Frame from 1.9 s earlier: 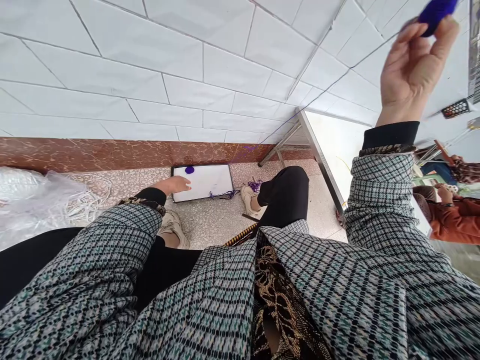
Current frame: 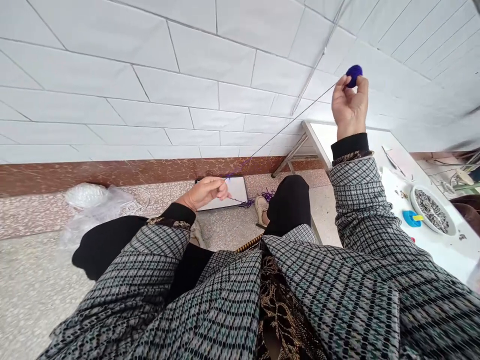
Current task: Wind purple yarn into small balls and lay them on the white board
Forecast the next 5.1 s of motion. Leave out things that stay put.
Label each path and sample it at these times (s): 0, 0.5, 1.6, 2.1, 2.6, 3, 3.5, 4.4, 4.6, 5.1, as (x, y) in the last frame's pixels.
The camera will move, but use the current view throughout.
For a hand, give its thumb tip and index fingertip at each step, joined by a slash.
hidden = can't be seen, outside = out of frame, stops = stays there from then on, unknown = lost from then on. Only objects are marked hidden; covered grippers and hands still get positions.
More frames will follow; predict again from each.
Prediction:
purple yarn ball: (353, 75) (320, 89) (238, 130) (250, 123) (284, 131) (272, 117) (262, 125) (242, 166) (255, 134) (266, 119)
left hand: (226, 181)/(216, 193) (206, 165)/(194, 171) (241, 152)/(233, 157) (244, 160)/(232, 163) (238, 159)/(225, 164) (234, 176)/(229, 179) (215, 179)/(220, 177) (228, 159)/(218, 163) (228, 154)/(219, 161) (229, 152)/(221, 155)
right hand: (356, 77)/(368, 76) (316, 83)/(325, 90) (237, 136)/(238, 128) (248, 125)/(253, 122) (280, 130)/(272, 125) (271, 110)/(274, 121) (256, 120)/(254, 121) (242, 170)/(238, 161) (256, 135)/(248, 133) (254, 117)/(252, 124)

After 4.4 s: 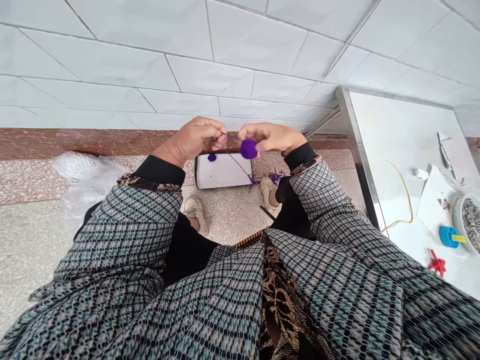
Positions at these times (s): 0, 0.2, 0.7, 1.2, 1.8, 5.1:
purple yarn ball: (249, 149) (270, 106) (287, 80) (270, 94) (247, 105) (285, 67)
left hand: (230, 138)/(218, 143) (230, 132)/(220, 140) (232, 127)/(222, 130) (238, 140)/(236, 141) (238, 148)/(231, 153) unknown
right hand: (248, 155)/(244, 142) (271, 110)/(260, 103) (270, 77)/(267, 87) (264, 92)/(273, 95) (239, 111)/(248, 104) (274, 61)/(286, 70)

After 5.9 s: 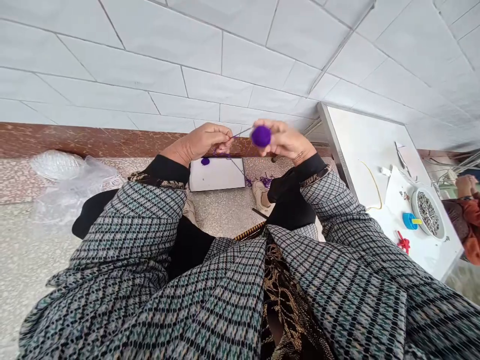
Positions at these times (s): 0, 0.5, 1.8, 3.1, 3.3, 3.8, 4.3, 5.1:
purple yarn ball: (261, 136) hidden (330, 99) (281, 99) (265, 119) (270, 131) (287, 107) (270, 110)
left hand: (236, 143)/(222, 146) (236, 155)/(228, 159) (216, 152)/(213, 154) (239, 158)/(234, 162) (244, 163)/(233, 165) (237, 138)/(235, 139) (251, 162)/(249, 166) (251, 159)/(246, 164)

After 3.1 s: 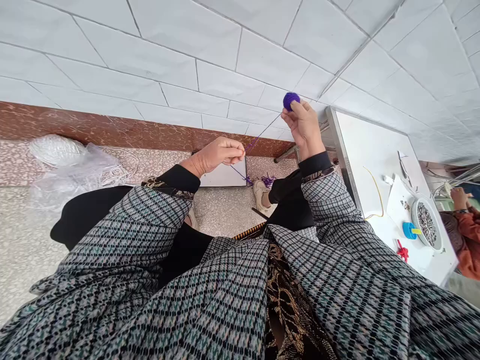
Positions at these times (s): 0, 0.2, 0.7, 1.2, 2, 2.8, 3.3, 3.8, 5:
purple yarn ball: (291, 101) (272, 120) (278, 133) (295, 109) (279, 111) (276, 112) (294, 107) (274, 118) (295, 118)
left hand: (244, 157)/(239, 161) (249, 162)/(238, 164) (244, 137)/(242, 137) (257, 162)/(254, 166) (256, 159)/(251, 164) (255, 167)/(245, 169) (255, 149)/(244, 154) (257, 170)/(247, 172) (256, 159)/(250, 159)
right hand: (285, 95)/(289, 102) (262, 122)/(271, 118) (267, 134)/(269, 132) (287, 104)/(293, 109) (272, 115)/(280, 113) (270, 116)/(280, 113) (290, 110)/(284, 108) (267, 123)/(276, 119) (291, 125)/(282, 112)

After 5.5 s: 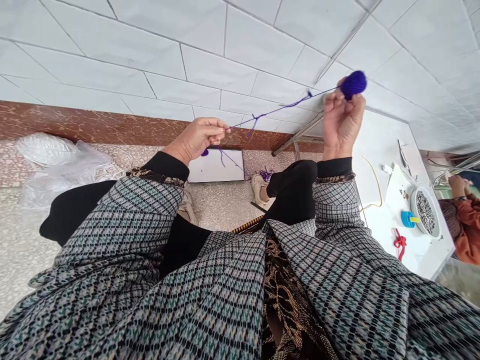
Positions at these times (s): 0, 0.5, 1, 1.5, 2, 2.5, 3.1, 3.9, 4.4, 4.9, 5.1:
purple yarn ball: (353, 84) (462, 95) (315, 105) (301, 102) (393, 90) (281, 110) (262, 157) (273, 186) (289, 132) (268, 154) (314, 111)
right hand: (353, 84)/(356, 92) (390, 106)/(391, 130) (304, 109)/(297, 101) (293, 105)/(286, 100) (394, 90)/(396, 84) (272, 104)/(277, 106) (260, 162)/(261, 147) (274, 191)/(264, 185) (283, 134)/(279, 129) (264, 164)/(261, 149) (308, 111)/(305, 104)

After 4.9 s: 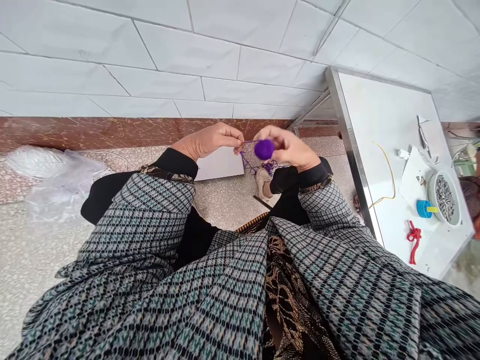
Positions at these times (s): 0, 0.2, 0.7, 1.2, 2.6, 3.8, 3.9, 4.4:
purple yarn ball: (264, 149) (314, 93) (321, 81) (443, 62) (275, 123) (268, 122) (271, 97) (259, 123)
left hand: (245, 147)/(234, 153) (250, 152)/(242, 158) (250, 146)/(240, 155) (218, 128)/(215, 131) (242, 132)/(235, 138) (236, 134)/(228, 136) (244, 145)/(236, 147) (241, 141)/(235, 146)
right hand: (260, 162)/(256, 143) (306, 95)/(304, 85) (328, 75)/(328, 86) (428, 76)/(440, 69) (266, 122)/(264, 112) (261, 129)/(259, 111) (261, 103)/(262, 93) (257, 135)/(255, 113)

